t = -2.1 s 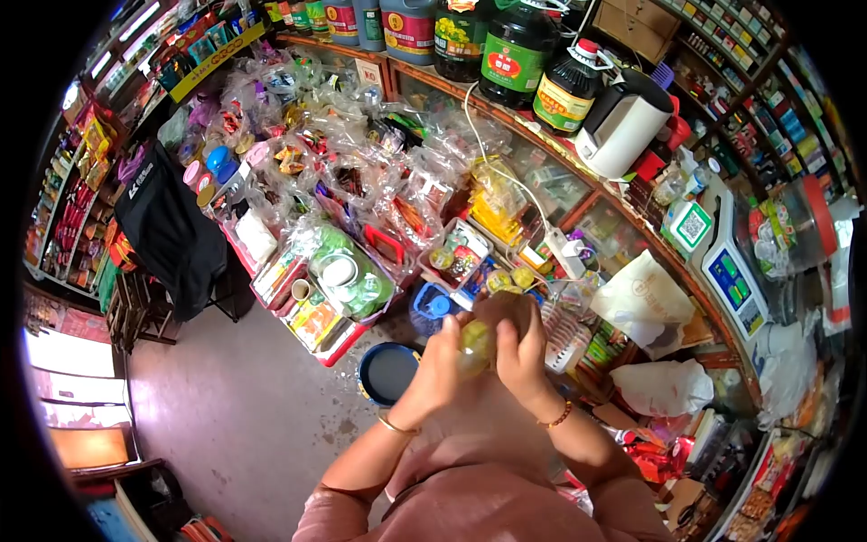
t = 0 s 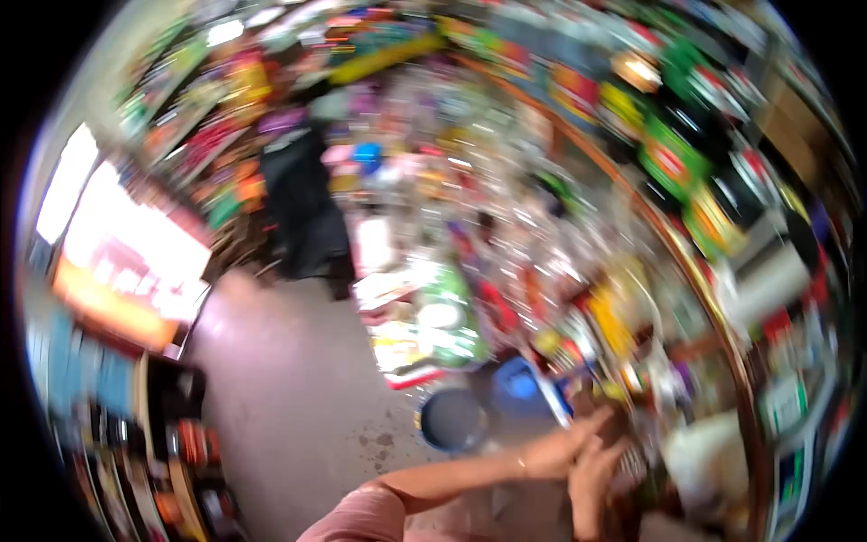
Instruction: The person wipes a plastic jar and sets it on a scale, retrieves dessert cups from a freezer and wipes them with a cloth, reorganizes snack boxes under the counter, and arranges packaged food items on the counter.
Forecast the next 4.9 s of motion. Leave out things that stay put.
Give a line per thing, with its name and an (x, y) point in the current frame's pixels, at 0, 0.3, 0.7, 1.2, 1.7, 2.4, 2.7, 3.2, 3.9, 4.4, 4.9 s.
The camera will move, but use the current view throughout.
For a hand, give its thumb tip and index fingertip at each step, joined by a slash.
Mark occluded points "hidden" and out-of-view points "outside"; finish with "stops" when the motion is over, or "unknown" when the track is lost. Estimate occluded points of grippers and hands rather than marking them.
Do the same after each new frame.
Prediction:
brown cloth: (606, 413) (518, 394) (442, 432) (511, 413) (528, 431) (528, 455) (478, 440) (465, 433) (582, 495) (582, 503) (597, 499)
yellow fruit jelly cup: hidden (494, 454) (493, 447) (492, 437) (498, 450) (480, 433) (474, 463) (524, 406) (549, 373) (552, 361) (550, 361)
left hand: (590, 464)/(612, 411) (485, 477)/(489, 420) (431, 448)/(463, 449) (471, 442)/(492, 448) (474, 439)/(494, 436) (443, 418)/(482, 418) (440, 449)/(483, 424) (432, 411)/(489, 406) (558, 382)/(555, 355) (554, 359)/(557, 351) (587, 392)/(592, 376)
right hand: (591, 435)/(625, 420) (534, 403)/(539, 396) (437, 455)/(448, 424) (513, 436)/(508, 419) (517, 447)/(520, 425) (525, 464)/(543, 434) (471, 459)/(497, 428) (465, 475)/(471, 452) (597, 492)/(592, 489) (595, 503)/(589, 499) (609, 499)/(602, 495)

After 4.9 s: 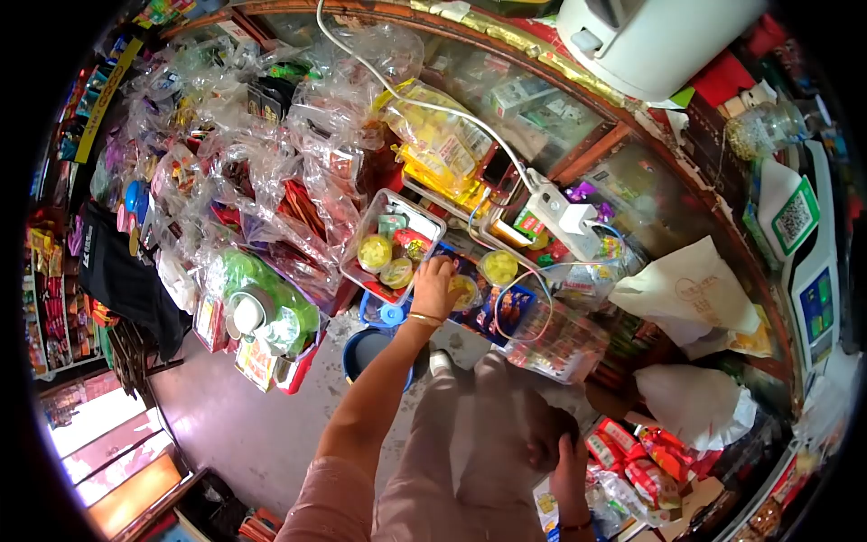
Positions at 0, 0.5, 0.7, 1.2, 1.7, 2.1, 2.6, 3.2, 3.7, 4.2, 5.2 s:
brown cloth: (550, 436) (392, 438) (380, 454) (380, 465) outside outside outside (386, 515) (515, 462) (530, 435) outside
yellow fruit jelly cup: (462, 291) (436, 357) (420, 396) (364, 527) outside (340, 530) (349, 512) (407, 482) (390, 267) (401, 267) (401, 267)
yellow fruit jelly cup: (499, 267) (499, 267) (499, 267) (499, 267) (499, 267) (499, 267) (499, 267) (499, 267) (499, 267) (499, 267) outside
left hand: (461, 290)/(454, 269) (416, 427)/(440, 392) (359, 460)/(397, 429) (290, 540)/(321, 500) outside outside outside/(351, 534) (351, 491)/(385, 485) (382, 270)/(368, 262) (486, 293)/(480, 260) outside
right hand: (566, 433)/(556, 424) (414, 477)/(432, 448) (381, 486)/(411, 442) (393, 477)/(396, 446) outside outside outside outside/(392, 508) (539, 448)/(515, 440) (560, 427)/(536, 419) outside

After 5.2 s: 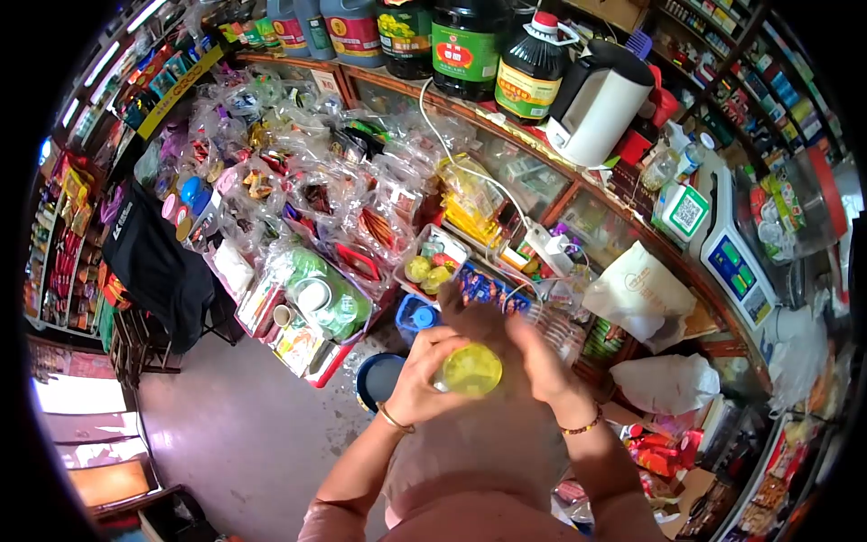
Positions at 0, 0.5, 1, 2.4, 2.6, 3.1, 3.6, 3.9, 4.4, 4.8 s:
brown cloth: (477, 320) (464, 370) (427, 357) (402, 384) (450, 385) (425, 386) (536, 403) (551, 416) (557, 412) (589, 426)
yellow fruit jelly cup: (470, 370) (436, 409) (403, 400) hidden (371, 384) (456, 434) (435, 349) (428, 272) stops
left hand: (476, 392)/(464, 340) (448, 446)/(418, 380) (386, 405)/(385, 387) (360, 392)/(397, 360) (325, 372)/(381, 374) (425, 431)/(461, 400) (414, 335)/(437, 330) (428, 267)/(429, 263) (463, 282)/(466, 273) (560, 408)/(576, 384)
right hand: (507, 319)/(479, 308) (461, 381)/(455, 364) (420, 375)/(426, 345) (402, 426)/(415, 406) (465, 405)/(469, 385) (468, 384)/(467, 358) (549, 398)/(545, 391) (572, 414)/(571, 415) (578, 416)/(572, 419) (611, 431)/(601, 419)

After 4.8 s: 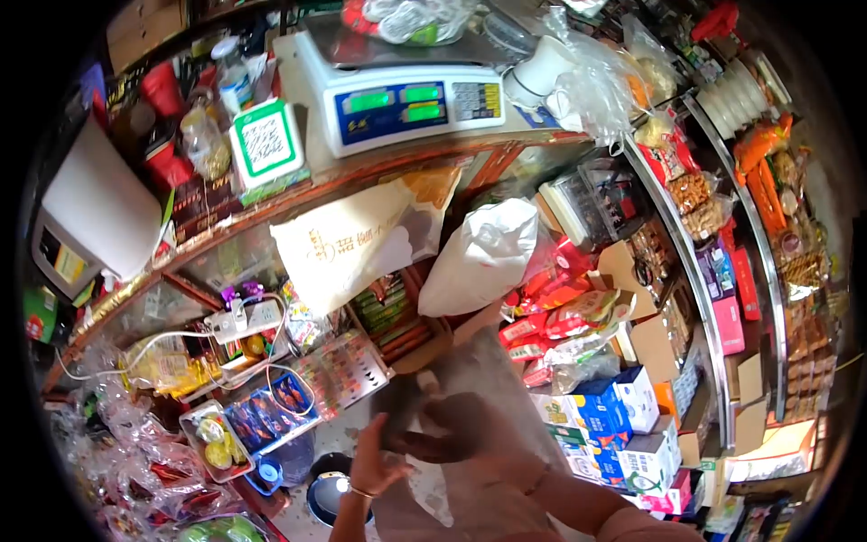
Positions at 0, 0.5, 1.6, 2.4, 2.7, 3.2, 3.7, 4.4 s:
brown cloth: (444, 428) (345, 365) hidden hidden hidden hidden hidden (343, 330)
left hand: (401, 449)/(383, 420) (370, 358)/(355, 332) (485, 272)/(463, 258) (493, 268)/(476, 257) (486, 273)/(470, 262) (476, 274)/(461, 266) (471, 283)/(458, 274) (462, 253)/(461, 252)
right hand: (470, 405)/(447, 406) (535, 354)/(529, 347) (516, 215)/(516, 206) (535, 242)/(532, 236) (531, 224)/(525, 220) (514, 212)/(511, 208) (536, 239)/(532, 239) (531, 234)/(519, 218)

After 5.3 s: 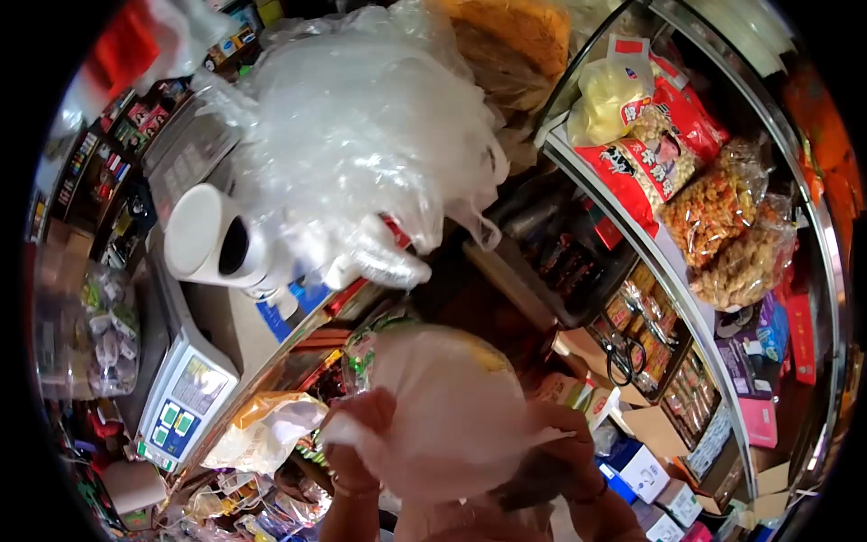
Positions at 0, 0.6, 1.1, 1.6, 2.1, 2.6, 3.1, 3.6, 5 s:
white plastic bag with red print: (444, 409) (463, 285) stops
grey-purple rag: (534, 480) (486, 329) (498, 306) hidden hidden hidden hidden hidden hidden
clear bag of green and red snack packets: (363, 359) (363, 359) (363, 359) (401, 380) (403, 360) (414, 349) stops
left hand: (366, 416)/(362, 423) (432, 268)/(428, 259) (432, 284)/(429, 267) (360, 390)/(346, 379) (388, 381)/(391, 376) (401, 369)/(397, 363) (365, 468)/(352, 465) (354, 436)/(329, 429) (349, 422)/(340, 414)
right hand: (538, 438)/(524, 438) (492, 309)/(489, 309) (515, 281)/(508, 280) (449, 345)/(456, 342) (447, 344)/(455, 344) (456, 338)/(464, 334) (415, 450)/(426, 456) (413, 437)/(418, 445) (425, 440)/(426, 447)

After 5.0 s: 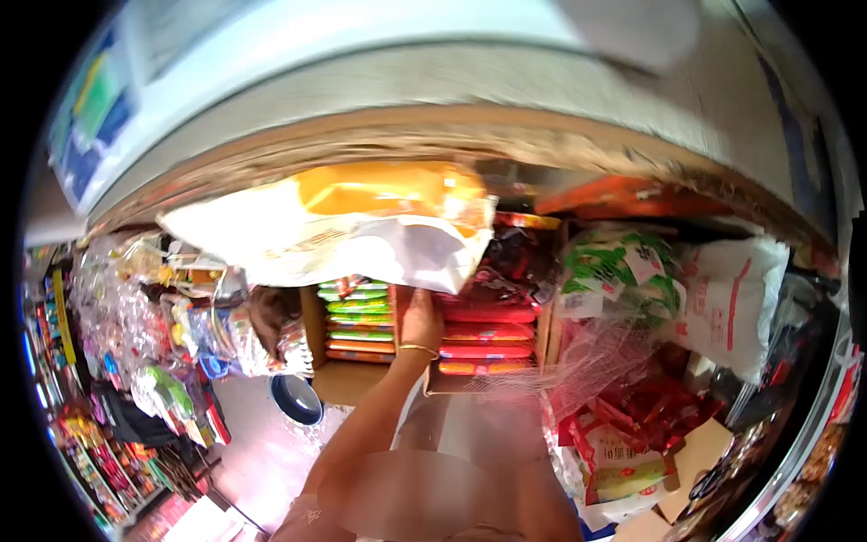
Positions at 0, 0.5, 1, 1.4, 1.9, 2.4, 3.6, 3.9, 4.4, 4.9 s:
grey-purple rag: hidden (515, 496) (668, 406) (668, 458) (588, 464) hidden (309, 314) (339, 311) (304, 315) (295, 361)
cream and orange bag: (339, 228) (327, 233) (342, 225) (413, 300) (641, 331) (614, 341) stops
cardboard box of green and orange sausages: (358, 325) (358, 325) (358, 325) (358, 325) (358, 325) (344, 302) (325, 338) (338, 330) (337, 332) (320, 320)
left hand: (434, 306)/(428, 284) (270, 275)/(205, 222) (282, 233)/(256, 182) (250, 464)/(229, 466) (654, 450)/(684, 426) (351, 372)/(326, 372) (328, 381)/(326, 383) (334, 366)/(320, 362) (332, 364)/(334, 356) (283, 385)/(291, 376)
right hand: (496, 396)/(486, 401) (502, 479)/(485, 461) (718, 386)/(702, 371) (677, 438)/(674, 425) (611, 413)/(606, 396) (379, 337)/(370, 312) (300, 304)/(293, 288) (320, 296)/(316, 283) (281, 289)/(290, 292) (292, 369)/(299, 357)

